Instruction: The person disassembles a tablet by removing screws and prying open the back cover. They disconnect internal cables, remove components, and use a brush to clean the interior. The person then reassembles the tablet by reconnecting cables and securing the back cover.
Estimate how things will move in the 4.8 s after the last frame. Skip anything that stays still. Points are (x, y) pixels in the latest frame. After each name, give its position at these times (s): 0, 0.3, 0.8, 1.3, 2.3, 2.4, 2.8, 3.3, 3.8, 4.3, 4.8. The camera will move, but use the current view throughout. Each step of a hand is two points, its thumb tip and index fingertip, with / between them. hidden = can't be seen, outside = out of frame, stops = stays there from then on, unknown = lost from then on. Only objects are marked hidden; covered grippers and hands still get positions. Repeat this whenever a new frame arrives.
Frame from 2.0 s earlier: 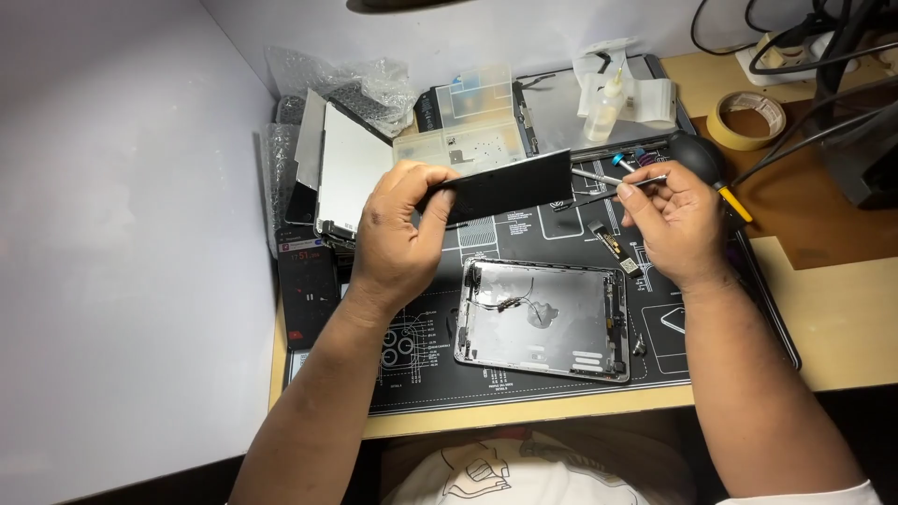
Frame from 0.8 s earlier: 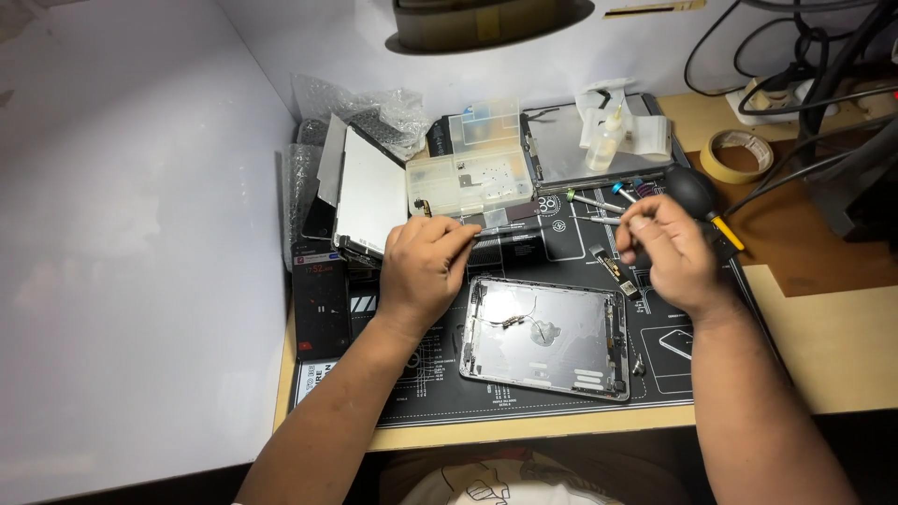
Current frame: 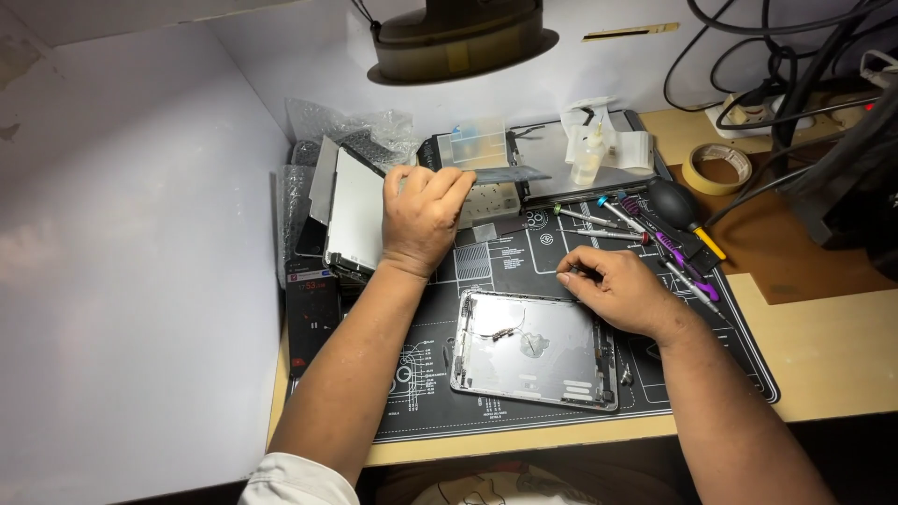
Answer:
flat black tablet battery: (491, 177) (482, 185) (477, 193) stops
silver tablet back cover: (535, 349) (535, 349) (535, 349) (535, 349) (533, 343) (542, 336) (535, 331) (520, 336) stops
black tweezers: hidden hidden hidden hidden hidden hidden hidden hidden (586, 265) (551, 263) (555, 269)
left hand: (463, 181)/(471, 178) (456, 196)/(467, 193) (456, 221)/(463, 210) (481, 278)/(479, 245) (447, 281)/(433, 245) (446, 282)/(434, 246) (435, 325)/(470, 294) (457, 351)/(488, 295) (473, 368)/(483, 328) (466, 377)/(496, 331) (467, 381)/(501, 339)
right hand: (567, 283)/(560, 280) (568, 282)/(561, 279) (563, 284)/(554, 280) (564, 286)/(557, 283) (579, 298)/(576, 298) (592, 287)/(586, 294) (578, 318)/(570, 303) (568, 336)/(562, 316) (585, 278)/(577, 260) (551, 271)/(545, 254) (521, 308)/(534, 309)

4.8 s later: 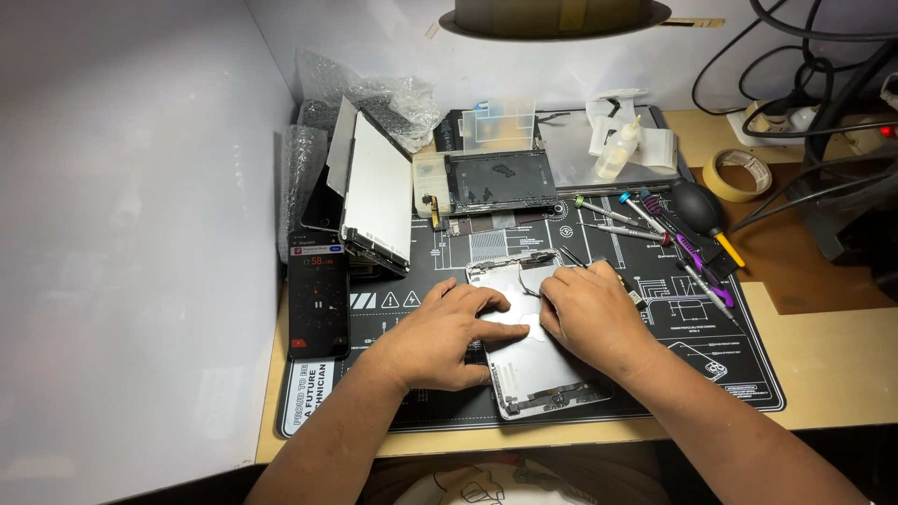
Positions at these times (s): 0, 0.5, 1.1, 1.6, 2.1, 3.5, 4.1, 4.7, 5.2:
left hand: (488, 375)/(524, 333) (494, 379)/(523, 343) (476, 283)/(470, 251) (486, 268)/(487, 276) (488, 264)/(489, 270) (453, 281)/(459, 271) (478, 288)/(455, 271) (487, 293)/(466, 273) (475, 297)/(464, 236)
right hand: (540, 302)/(553, 304) (568, 255)/(578, 256) (576, 247)/(571, 241) (570, 256)/(559, 248) (562, 260)/(561, 249) (577, 250)/(567, 242) (621, 240)/(609, 231) (566, 432)/(569, 414) (583, 404)/(541, 396)

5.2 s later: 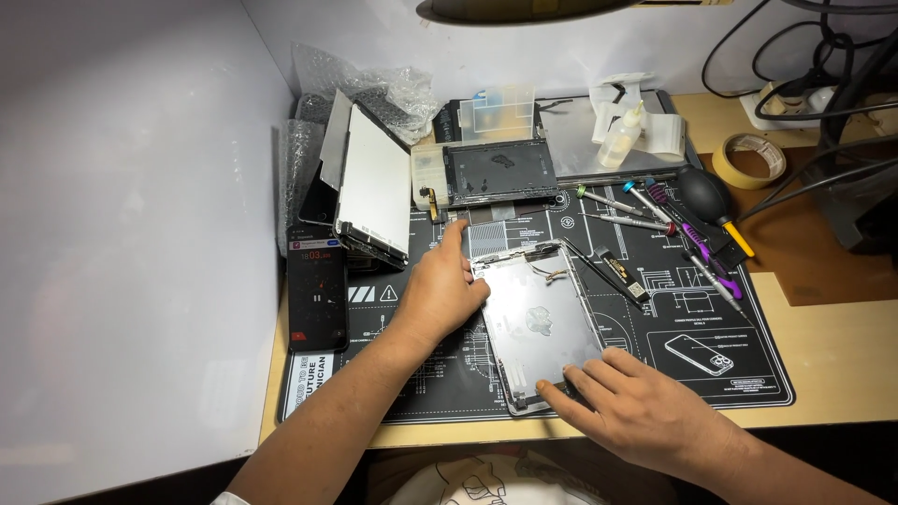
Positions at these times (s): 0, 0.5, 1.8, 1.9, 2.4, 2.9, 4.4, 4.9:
silver tablet back cover: (544, 327) (539, 311) (523, 308) (524, 308) (529, 322) (533, 333) (489, 343) (489, 343)
black tweezers: (602, 274) (602, 274) (602, 274) (602, 274) (602, 274) (593, 269) (561, 235) (557, 238)
left hand: (477, 285)/(466, 224) (474, 269)/(457, 221) (469, 259)/(476, 228) (468, 260)/(477, 228) (472, 266)/(474, 246) (480, 286)/(470, 229) (513, 311)/(494, 257) (514, 310)/(495, 258)
right hand: (586, 393)/(543, 385) (570, 377)/(544, 384) (545, 397)/(513, 386) (542, 407)/(519, 385) (663, 262)/(661, 238) (605, 279)/(608, 264) (544, 245)/(537, 246) (535, 252)/(532, 251)

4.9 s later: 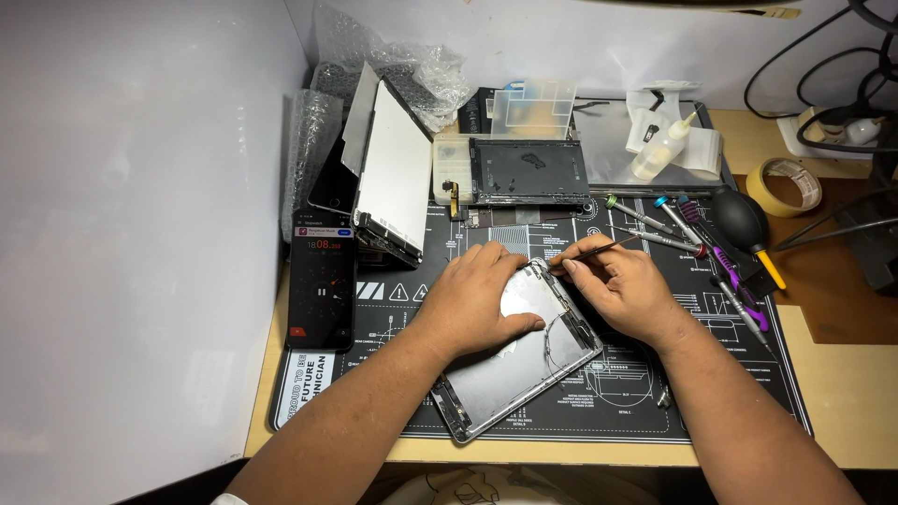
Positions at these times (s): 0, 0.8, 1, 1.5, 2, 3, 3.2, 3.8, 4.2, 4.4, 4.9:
right hand: (567, 260)/(562, 259) (565, 267)/(558, 263) (565, 269)/(557, 268) (564, 258)/(557, 259) (561, 257)/(555, 258) (577, 276)/(571, 273) (579, 277)/(571, 276) (573, 280)/(564, 283) (574, 272)/(568, 268) stops

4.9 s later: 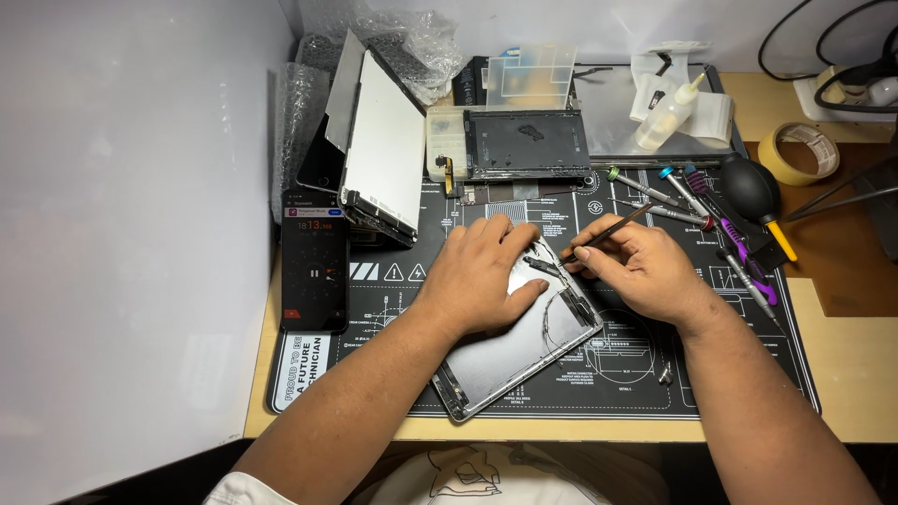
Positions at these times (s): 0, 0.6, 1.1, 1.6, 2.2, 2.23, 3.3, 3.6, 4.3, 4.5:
black tweezers: (606, 231) (608, 233) (615, 232) (630, 228) (599, 257) (600, 258) (610, 266) (644, 193) (633, 225) (668, 267)
small black tablet component with wire: (540, 265) (540, 268) (538, 271) (539, 269) (543, 262) (543, 262) (572, 246) (608, 189) stops
left hand: (539, 284)/(531, 238) (531, 270)/(525, 263) (528, 277)/(522, 268) (524, 276)/(523, 270) (521, 252)/(533, 247) (521, 250)/(533, 246) (521, 246)/(520, 223) (519, 249)/(514, 226) (508, 259)/(511, 226) (502, 255)/(514, 224)
right hand: (577, 252)/(570, 246) (578, 252)/(571, 245) (586, 247)/(580, 237) (609, 232)/(591, 233) (570, 279)/(565, 252) (569, 281)/(565, 253) (591, 253)/(590, 244) (640, 205)/(641, 189) (617, 225)/(607, 240) (650, 267)/(621, 257)

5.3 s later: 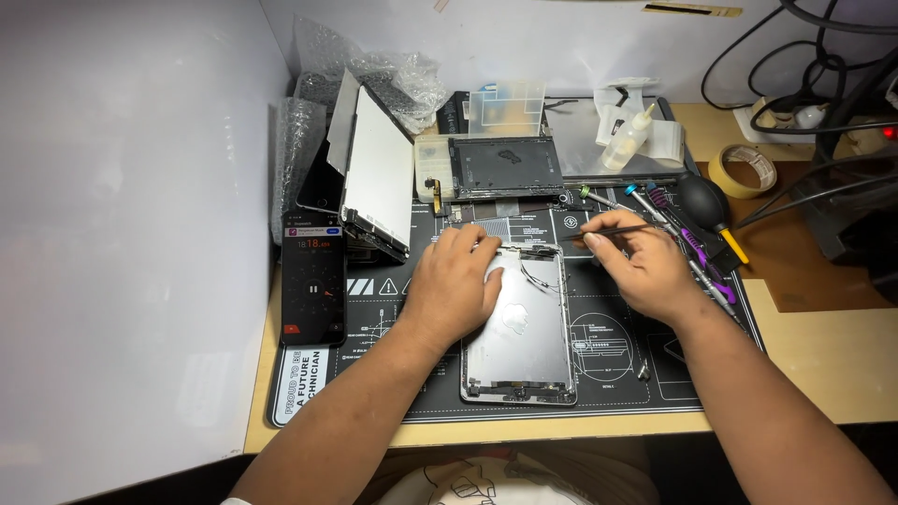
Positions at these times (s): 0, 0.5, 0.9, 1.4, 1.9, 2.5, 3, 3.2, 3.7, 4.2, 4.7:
black tweezers: (615, 231) (598, 243) (602, 232) (602, 230) (599, 232) (588, 234) (600, 228) (598, 233) (598, 230) (562, 232) (541, 248)
left hand: (495, 271)/(495, 245) (521, 282)/(523, 270) (515, 276)/(522, 271) (515, 280)/(519, 273) (514, 280)/(518, 273) (515, 282)/(517, 273) (509, 278)/(513, 274) (505, 279)/(504, 276) (493, 269)/(509, 249) (484, 258)/(486, 239) (483, 258)/(485, 241)
right hand: (591, 235)/(586, 229) (578, 246)/(572, 248) (579, 233)/(573, 232) (581, 233)/(575, 233) (578, 234)/(570, 238) (569, 240)/(564, 244) (581, 236)/(576, 234) (585, 238)/(580, 236) (579, 238)/(571, 234) (541, 234)/(535, 233) (537, 252)/(522, 244)

